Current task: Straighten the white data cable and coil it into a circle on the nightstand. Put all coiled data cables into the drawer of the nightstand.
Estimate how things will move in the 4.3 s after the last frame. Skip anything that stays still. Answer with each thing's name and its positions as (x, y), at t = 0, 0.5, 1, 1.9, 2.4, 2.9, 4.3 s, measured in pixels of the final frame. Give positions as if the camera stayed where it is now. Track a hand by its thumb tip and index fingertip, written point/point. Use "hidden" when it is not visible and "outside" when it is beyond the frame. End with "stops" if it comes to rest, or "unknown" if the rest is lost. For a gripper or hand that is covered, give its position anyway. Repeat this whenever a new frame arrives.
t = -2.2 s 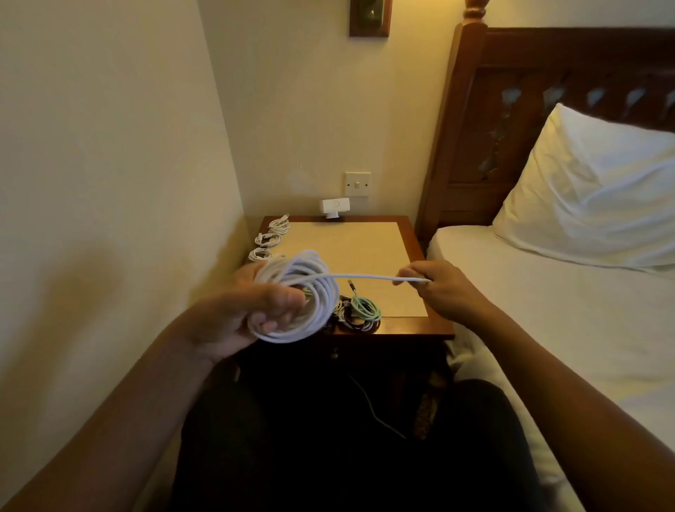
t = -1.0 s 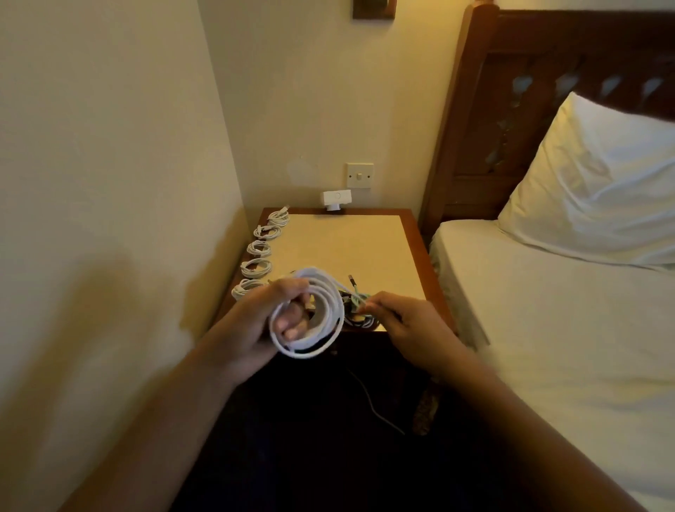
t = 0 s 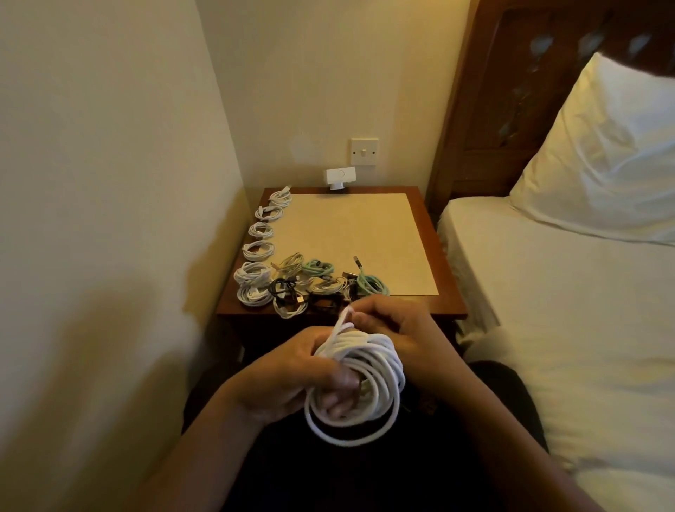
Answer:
large white coiled cable: (356, 382) (355, 352) (360, 354) (360, 367) (364, 373) (363, 364) (416, 305)
left hand: (359, 380)/(370, 376) (354, 331)/(356, 313) (358, 335)/(364, 309) (351, 359)/(356, 333) (362, 379)/(362, 334) (358, 366)/(355, 314) (345, 343)/(349, 351)
right hand: (350, 319)/(342, 320) (384, 326)/(365, 331) (374, 344)/(355, 337) (367, 358)/(362, 340) (374, 367)/(373, 337) (378, 364)/(374, 333) (421, 313)/(420, 300)

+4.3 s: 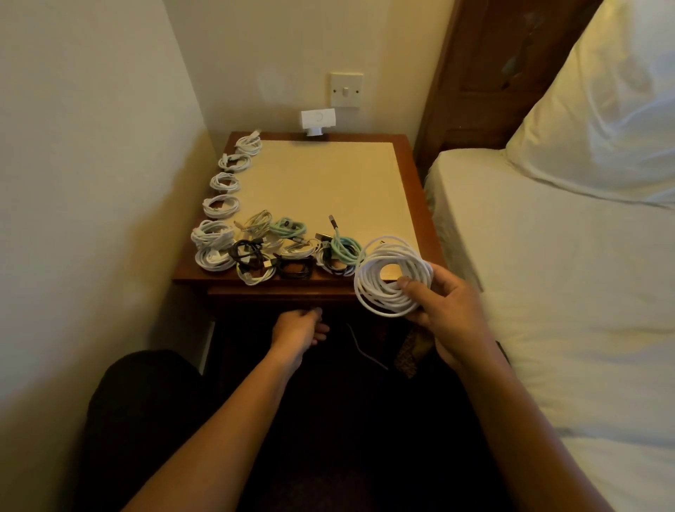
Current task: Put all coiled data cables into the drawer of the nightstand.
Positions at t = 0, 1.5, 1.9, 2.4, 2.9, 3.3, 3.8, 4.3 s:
large white coiled cable: (392, 277) (259, 314) (262, 311) (250, 310) (251, 333) stops
wooden nightstand drawer: (301, 297) (286, 373) (287, 364) (282, 380) (299, 396) (302, 402) stops
left hand: (319, 311)/(323, 319) (260, 418)/(257, 442) (279, 416)/(270, 425) (270, 435)/(265, 432) (274, 503)/(276, 457) (274, 504)/(278, 455) (254, 298)/(254, 274) (286, 279)/(299, 266)
right hand: (398, 284)/(398, 269) (262, 316)/(270, 316) (263, 338)/(275, 301) (256, 338)/(261, 302) (317, 505)/(304, 482) (303, 496)/(293, 447) (320, 281)/(330, 239) (343, 271)/(329, 238)

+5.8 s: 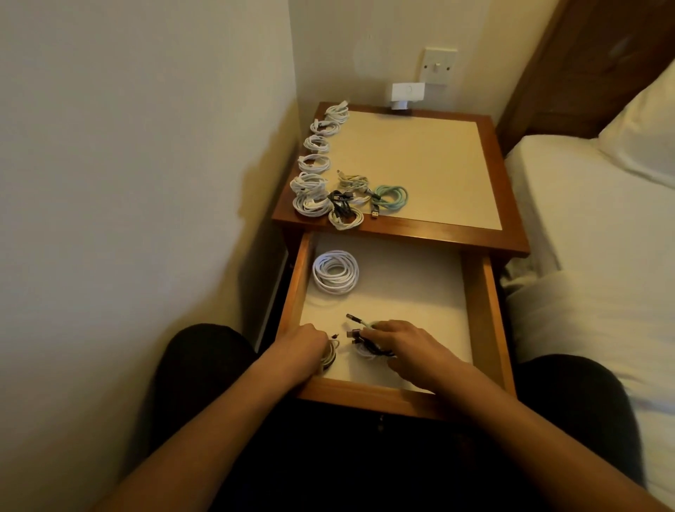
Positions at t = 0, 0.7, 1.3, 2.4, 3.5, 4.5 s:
large white coiled cable: (335, 271) (335, 271) (342, 269) (337, 251) stops
green and black coiled cable bunch: (369, 342) (372, 338) (362, 320) (352, 307) (353, 296) (354, 296)
cream and black coiled cable bunch: (328, 354) (321, 341) (316, 330) hidden (326, 286) (322, 283)
mint green coiled cable: (388, 198) (388, 198) (388, 198) (388, 198) (388, 198) (415, 235)
left hand: (314, 357)/(316, 353) (326, 334)/(335, 319) (335, 289)/(348, 263) (323, 323)/(334, 299) (319, 294)/(327, 286) (338, 232)/(345, 231)
right hand: (388, 351)/(357, 328) (376, 358)/(370, 315) (374, 318)/(381, 300) (351, 304)/(365, 298) (351, 312)/(363, 274) (409, 245)/(404, 228)

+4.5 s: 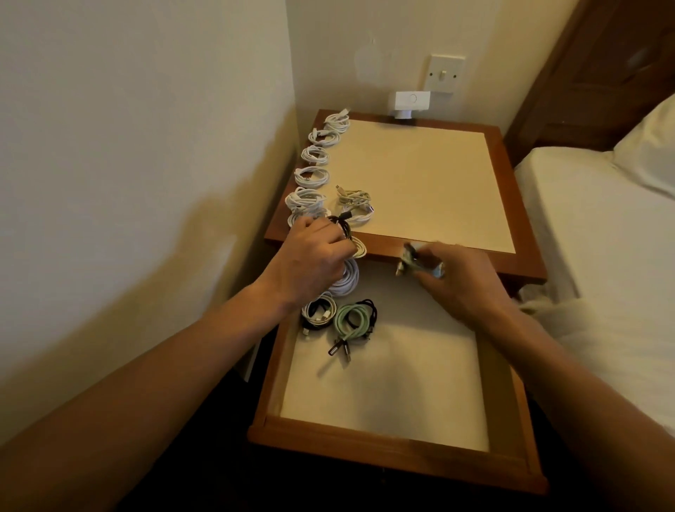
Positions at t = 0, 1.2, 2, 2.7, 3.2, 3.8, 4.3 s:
mint green coiled cable: (422, 262) (350, 396) (347, 408) stops
black and white coiled cable bunch: (347, 234) (314, 394) (304, 386) (304, 386) hidden hidden hidden
beige coiled cable bunch: (355, 205) (355, 205) (348, 202) (382, 313) (346, 385) (352, 392) (352, 392)
white coiled cable bunch: (303, 216) (303, 216) (319, 220) (322, 308) (314, 375) (317, 383) (311, 384)
small white coiled cable: (305, 200) (305, 200) (304, 197) (315, 274) (320, 329) (313, 309) (356, 322)
left hand: (336, 257)/(344, 256) (295, 387)/(313, 393) (311, 233)/(317, 223) (316, 332)/(331, 308) (311, 382)/(314, 379) (323, 381)/(321, 384) (318, 326)/(317, 327)
right hand: (416, 273)/(410, 254) (359, 404)/(351, 373) (345, 221)/(357, 198) (374, 330)/(376, 315) (353, 404)/(349, 387) (322, 317)/(320, 312) (361, 340)/(359, 331)

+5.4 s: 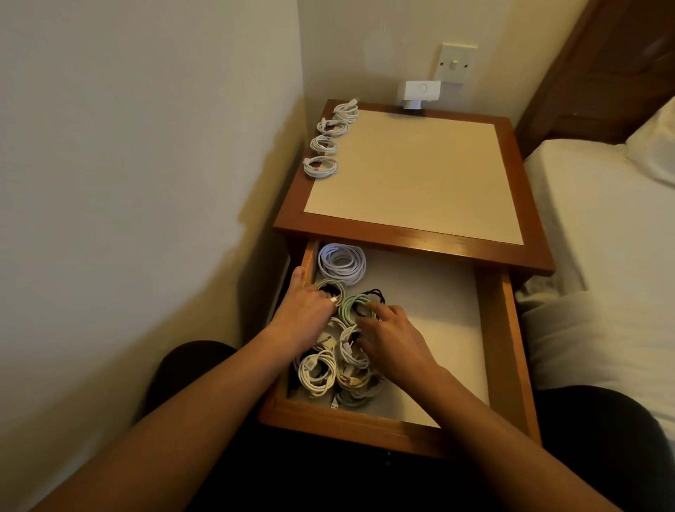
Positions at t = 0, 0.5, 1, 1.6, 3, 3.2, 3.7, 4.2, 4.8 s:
small white coiled cable: (320, 167) (320, 167) (326, 171) (320, 179) (323, 316) stops
small white coiled cable: (323, 146) (323, 146) (320, 142) (364, 174) (353, 292) stops
small white coiled cable: (346, 111) (346, 111) (346, 111) (346, 111) (346, 111) (346, 111) (346, 111) (346, 111) (351, 123)
left hand: (315, 314)/(324, 314) (323, 219)/(325, 209) (316, 178)/(320, 170) (313, 193)/(316, 187) (339, 338)/(336, 324) (337, 344)/(333, 325) (329, 280)/(336, 269) (338, 153)/(332, 130) (329, 140)/(327, 134)
right hand: (357, 335)/(353, 313) (369, 228)/(362, 217) (321, 148)/(322, 139) (367, 175)/(366, 170) (359, 320)/(346, 292) (369, 326)/(347, 292) (378, 275)/(363, 260) (364, 143)/(358, 129) (361, 130)/(358, 127)

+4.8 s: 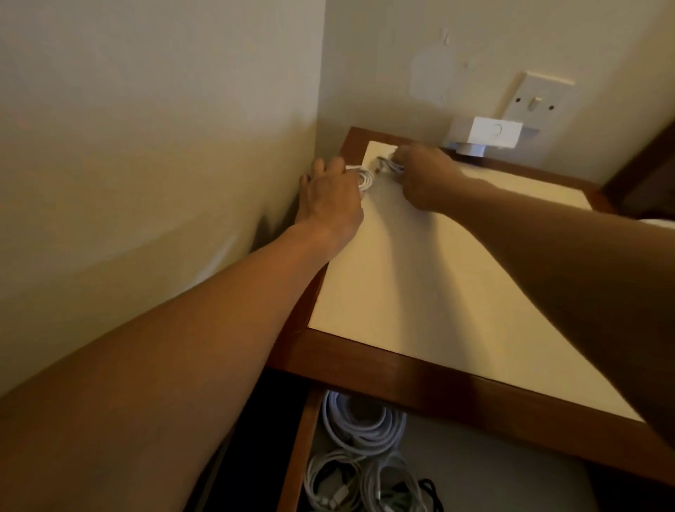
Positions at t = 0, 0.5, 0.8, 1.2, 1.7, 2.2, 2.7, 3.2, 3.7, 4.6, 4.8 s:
wooden nightstand drawer: (464, 475) (464, 475) (464, 475) (464, 475) (464, 475) (464, 475) (464, 475) (464, 475) (428, 510) (431, 445) (433, 448)
small white coiled cable: (359, 179) (367, 246) (393, 459) outside outside outside outside outside stops
small white coiled cable: (390, 166) (493, 256) (574, 502) outside outside outside outside outside stops
left hand: (354, 188)/(352, 176) (364, 258)/(360, 251) (384, 492)/(381, 455) outside outside outside outside outside outside outside outside
right hand: (405, 177)/(398, 171) (506, 276)/(490, 265) outside outside outside outside outside outside outside outside outside

